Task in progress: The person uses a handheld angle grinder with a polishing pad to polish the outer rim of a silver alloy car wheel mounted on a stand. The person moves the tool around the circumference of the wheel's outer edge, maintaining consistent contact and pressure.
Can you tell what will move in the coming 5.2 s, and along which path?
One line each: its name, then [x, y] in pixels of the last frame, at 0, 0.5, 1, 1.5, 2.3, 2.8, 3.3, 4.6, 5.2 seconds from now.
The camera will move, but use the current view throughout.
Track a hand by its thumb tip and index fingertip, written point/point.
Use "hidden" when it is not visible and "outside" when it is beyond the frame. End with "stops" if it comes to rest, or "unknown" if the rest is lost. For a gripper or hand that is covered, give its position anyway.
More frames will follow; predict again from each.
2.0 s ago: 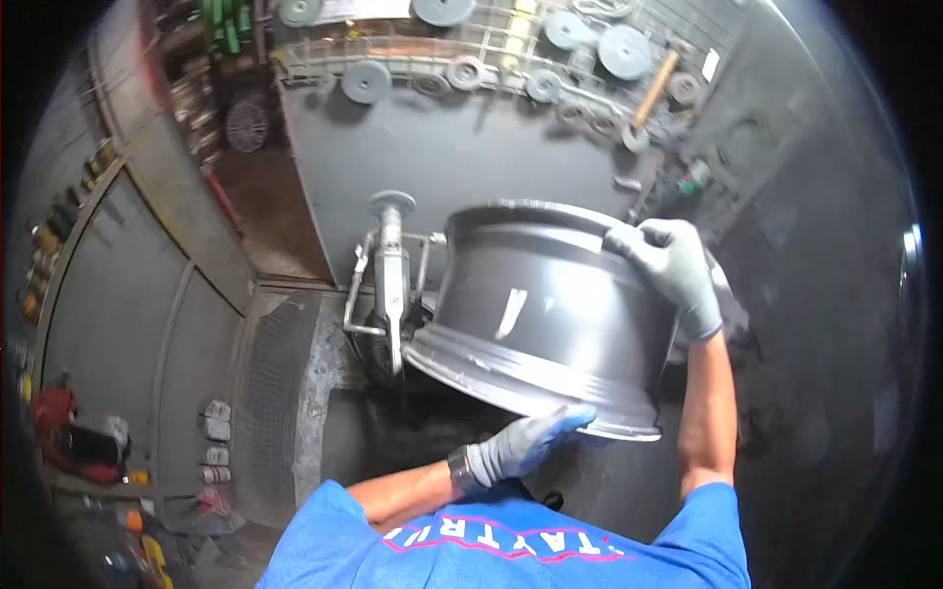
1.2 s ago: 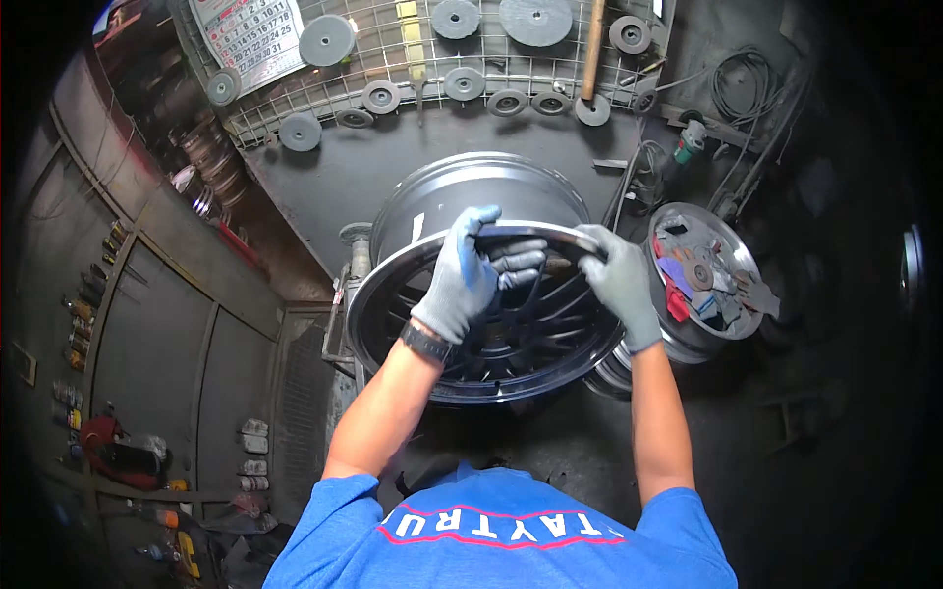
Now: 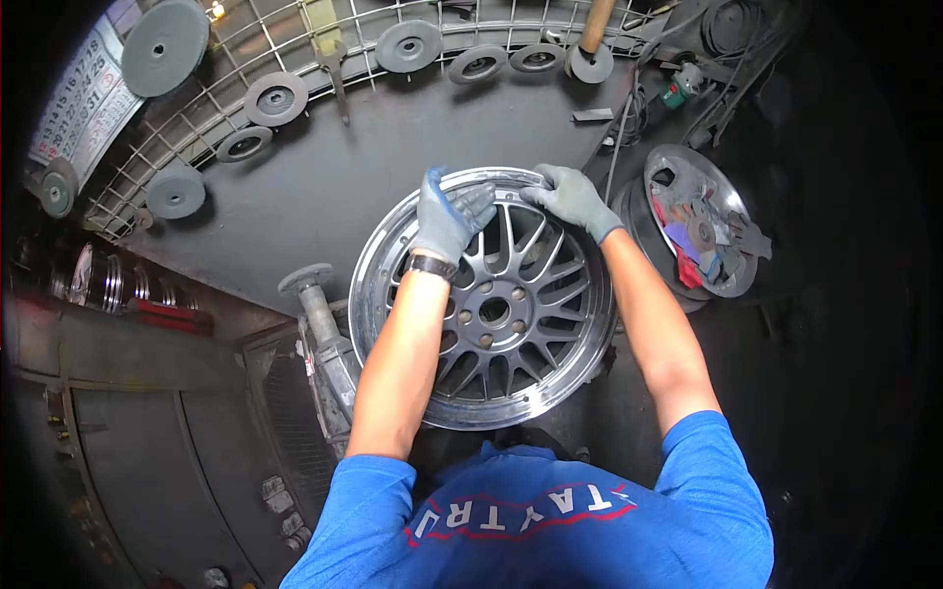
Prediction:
left hand: [438, 166]/[473, 179] [357, 305]/[329, 287] [367, 327]/[339, 318] [404, 372]/[366, 379] [475, 457]/[466, 457] [422, 537]/[429, 537] [362, 510]/[372, 509] [404, 519]/[408, 529] [412, 529]/[423, 532]
right hand: [526, 194]/[534, 181] [603, 304]/[615, 303] [581, 338]/[594, 331] [628, 416]/[619, 416] [577, 401]/[568, 374] [541, 399]/[543, 362] [491, 408]/[499, 395] [549, 403]/[546, 373] [543, 404]/[535, 380]

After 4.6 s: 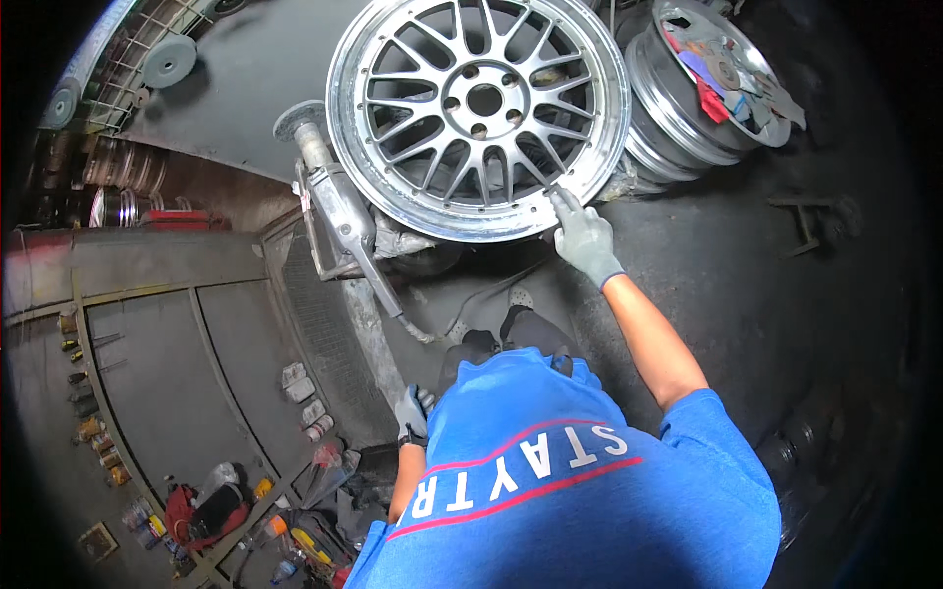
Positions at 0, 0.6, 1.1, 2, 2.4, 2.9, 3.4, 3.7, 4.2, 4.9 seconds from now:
left hand: [412, 384]/[415, 395] [421, 396]/[433, 400] [426, 396]/[441, 403] [433, 397]/[446, 403] [421, 396]/[436, 398] [314, 313]/[328, 310] [312, 236]/[319, 237] [312, 186]/[315, 189] [332, 150]/[329, 151] [264, 150]/[276, 141]
right hand: [564, 233]/[558, 198] [556, 232]/[547, 205] [530, 254]/[521, 214] [524, 254]/[520, 210] [524, 250]/[522, 206] [529, 244]/[530, 209] [411, 288]/[423, 269] [397, 304]/[416, 290] [383, 290]/[397, 282] [381, 288]/[394, 271]

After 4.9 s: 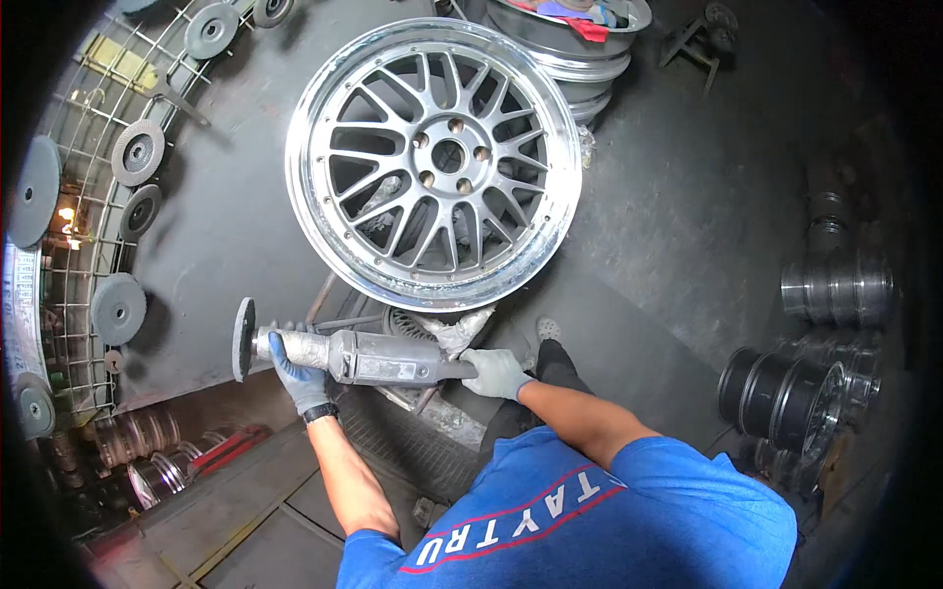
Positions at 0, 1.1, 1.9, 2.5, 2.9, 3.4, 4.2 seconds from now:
grey handheld grinder with polishing disc: [368, 358] [581, 353] [646, 274] [648, 273] [651, 270] [659, 251] [637, 305]
left hand: [270, 337]/[273, 322] [501, 333]/[500, 324] [567, 227]/[565, 230] [565, 229]/[561, 227] [569, 222]/[564, 222] [581, 195]/[570, 199] [559, 240]/[548, 241]
right hand: [465, 381]/[463, 359] [654, 369]/[644, 356] [704, 329]/[698, 317] [704, 320]/[703, 307] [708, 313]/[703, 301] [712, 301]/[709, 290] [694, 356]/[688, 343]

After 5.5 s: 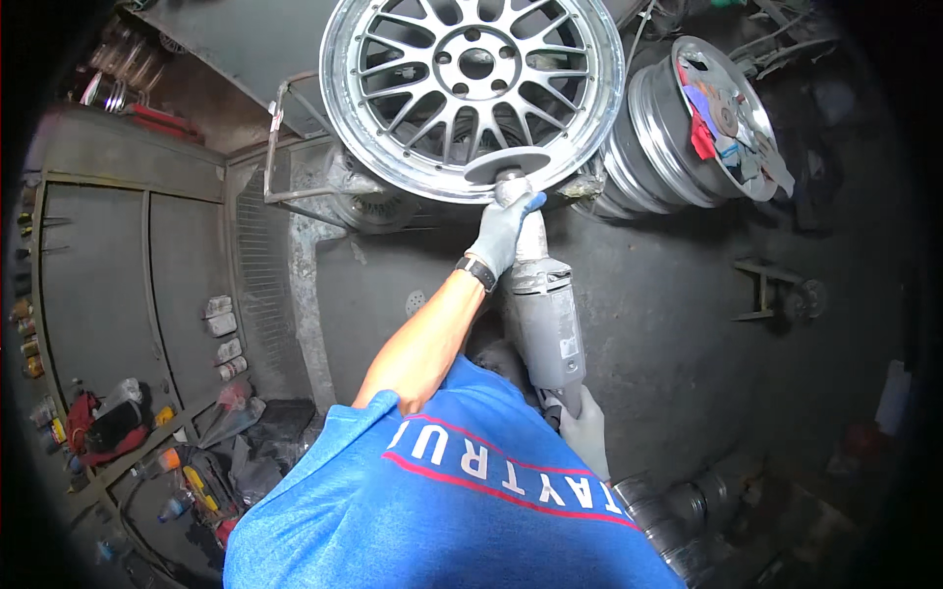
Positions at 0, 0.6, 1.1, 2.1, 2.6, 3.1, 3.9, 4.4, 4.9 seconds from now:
grey handheld grinder with polishing disc: [541, 297] [499, 303] [549, 298] [552, 298] [575, 286] [666, 222] [574, 283] [659, 235] [612, 273]
left hand: [538, 194]/[533, 192] [503, 199]/[498, 196] [536, 196]/[528, 189] [540, 196]/[532, 191] [552, 190]/[543, 185] [611, 134]/[604, 135] [540, 184]/[533, 182] [602, 146]/[599, 140] [580, 174]/[572, 168]
right hand: [553, 400]/[562, 388] [503, 406]/[514, 394] [571, 394]/[574, 381] [571, 395]/[577, 381] [603, 382]/[608, 367] [711, 309]/[713, 289] [612, 374]/[613, 360] [702, 323]/[704, 309] [642, 366]/[644, 353]

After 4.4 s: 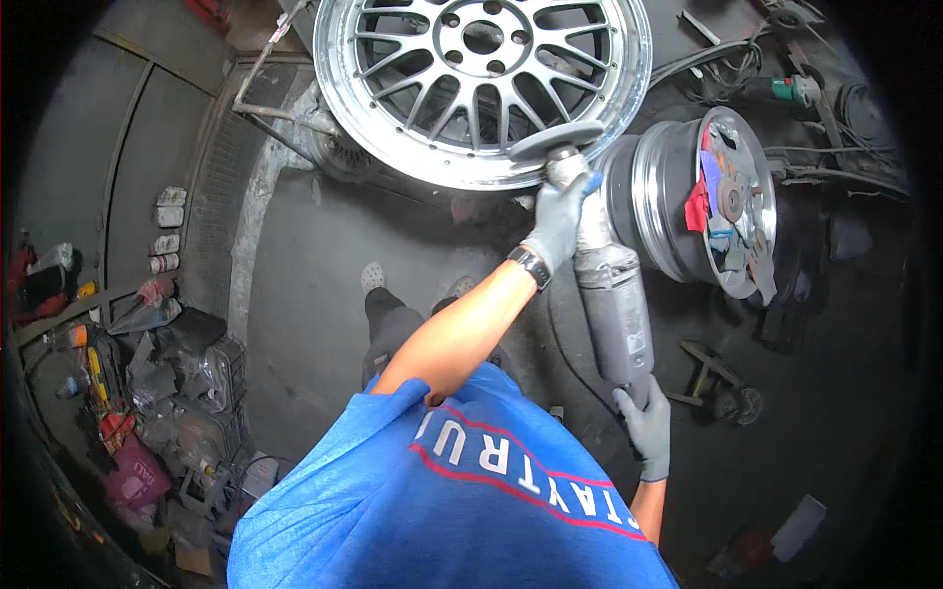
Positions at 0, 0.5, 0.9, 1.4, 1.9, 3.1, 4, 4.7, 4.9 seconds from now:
grey handheld grinder with polishing disc: [607, 286] [540, 305] [448, 299] [402, 295] [369, 276] [368, 278] [500, 307] [388, 288] [394, 286]
left hand: [584, 172]/[584, 165] [548, 191]/[544, 181] [473, 187]/[472, 178] [393, 198]/[383, 199] [303, 212]/[307, 213] [352, 194]/[352, 187] [529, 202]/[521, 200] [440, 189]/[442, 180] [444, 187]/[444, 180]
right hand: [618, 393]/[626, 379] [537, 411]/[545, 399] [434, 402]/[445, 388] [438, 390]/[436, 366] [632, 41]/[653, 56] [399, 341]/[408, 325] [507, 380]/[505, 366] [387, 362]/[389, 347] [396, 363]/[402, 346]

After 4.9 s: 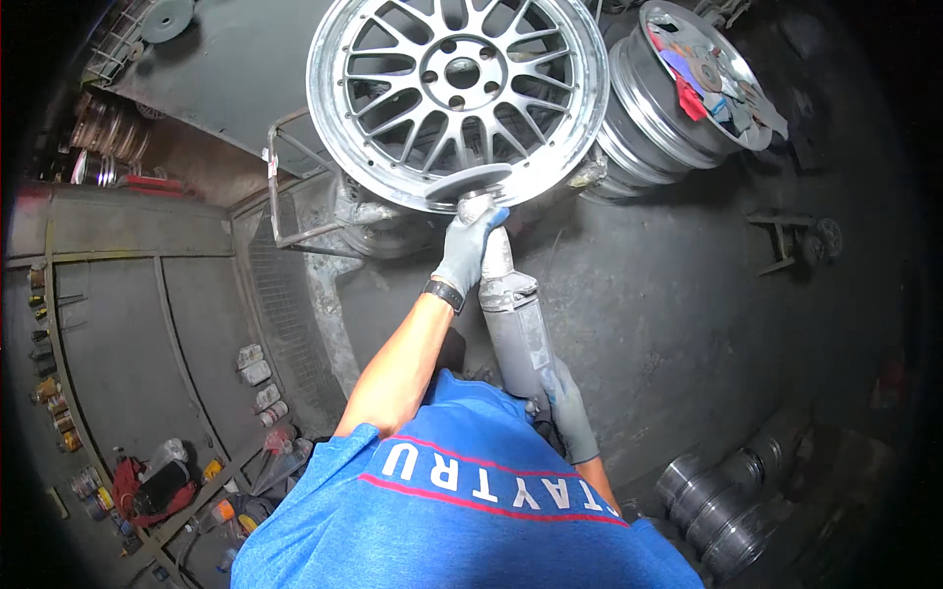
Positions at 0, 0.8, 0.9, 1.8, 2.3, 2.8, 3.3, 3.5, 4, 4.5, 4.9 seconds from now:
grey handheld grinder with polishing disc: [511, 311] [651, 232] [649, 238] [506, 317] [620, 268] [682, 191] [597, 288] [544, 310] [500, 319] [482, 329] [464, 338]
left hand: [502, 210]/[497, 204] [594, 153]/[591, 155] [593, 155]/[588, 157] [501, 215]/[495, 208] [577, 187]/[571, 184] [615, 125]/[610, 126] [562, 196]/[555, 194] [531, 212]/[523, 207] [458, 256]/[463, 259] [398, 313]/[404, 306] [384, 319]/[389, 310]
right hand: [547, 371]/[542, 357] [701, 278]/[696, 264] [697, 283]/[692, 269] [537, 374]/[531, 360] [665, 320]/[666, 301] [738, 231]/[735, 211] [638, 336]/[632, 322] [581, 361]/[574, 347] [578, 311]/[578, 299] [549, 10]/[568, 12] [578, 62]/[590, 67]

